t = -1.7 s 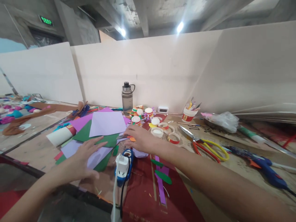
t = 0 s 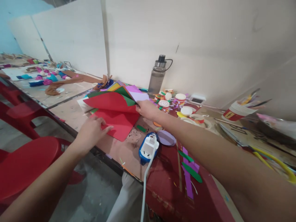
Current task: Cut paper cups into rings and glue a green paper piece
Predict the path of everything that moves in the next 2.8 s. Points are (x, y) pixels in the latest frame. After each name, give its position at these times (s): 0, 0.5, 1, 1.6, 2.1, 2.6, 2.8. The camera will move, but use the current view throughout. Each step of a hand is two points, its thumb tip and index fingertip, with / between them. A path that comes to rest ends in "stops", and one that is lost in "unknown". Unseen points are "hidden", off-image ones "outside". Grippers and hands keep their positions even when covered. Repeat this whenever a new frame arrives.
stack of colored paper sheets: (116, 101) (116, 100) (122, 104) (120, 96) (126, 94) (131, 89) (131, 92)
left hand: (114, 124)/(106, 126) (107, 116)/(100, 109) (110, 98)/(105, 93) (98, 113)/(91, 111) (112, 107)/(109, 107) (122, 98)/(120, 97) (131, 102)/(127, 99)
right hand: (137, 106)/(136, 107) (139, 107)/(138, 109) (133, 124)/(128, 114) (137, 111)/(136, 111) (139, 106)/(139, 109) stops

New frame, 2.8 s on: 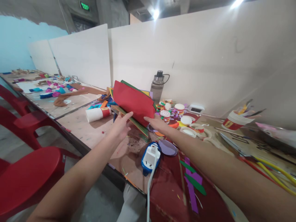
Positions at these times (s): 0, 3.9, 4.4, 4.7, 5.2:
stack of colored paper sheets: (134, 104) (125, 119) stops
right hand: (144, 116)/(143, 119) (239, 195)/(229, 183) unknown

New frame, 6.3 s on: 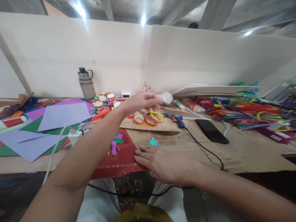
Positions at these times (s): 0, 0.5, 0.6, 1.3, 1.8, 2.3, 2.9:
large red and brown cardboard sheet: (156, 147) (159, 139) (159, 138) (159, 131) (165, 128) stops
blue paper sheet: hidden hidden hidden hidden (145, 139) (145, 138) (139, 159)
left hand: (164, 103)/(164, 109) (155, 167)/(181, 134) (152, 159)/(174, 131) (150, 136)/(151, 141) (152, 130)/(150, 135) (151, 128)/(152, 133) (152, 128)/(149, 132)

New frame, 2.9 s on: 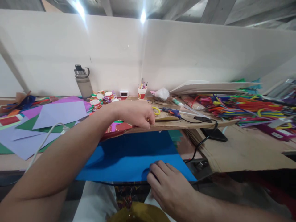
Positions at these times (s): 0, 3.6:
large red and brown cardboard sheet: (158, 124) (158, 152)
blue paper sheet: (134, 157) (156, 129)
left hand: (146, 125)/(142, 129) (134, 112)/(134, 109)
right hand: (151, 181)/(151, 180) (176, 112)/(178, 114)

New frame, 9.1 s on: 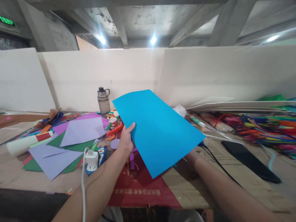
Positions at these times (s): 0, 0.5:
blue paper sheet: (156, 129) (152, 122)

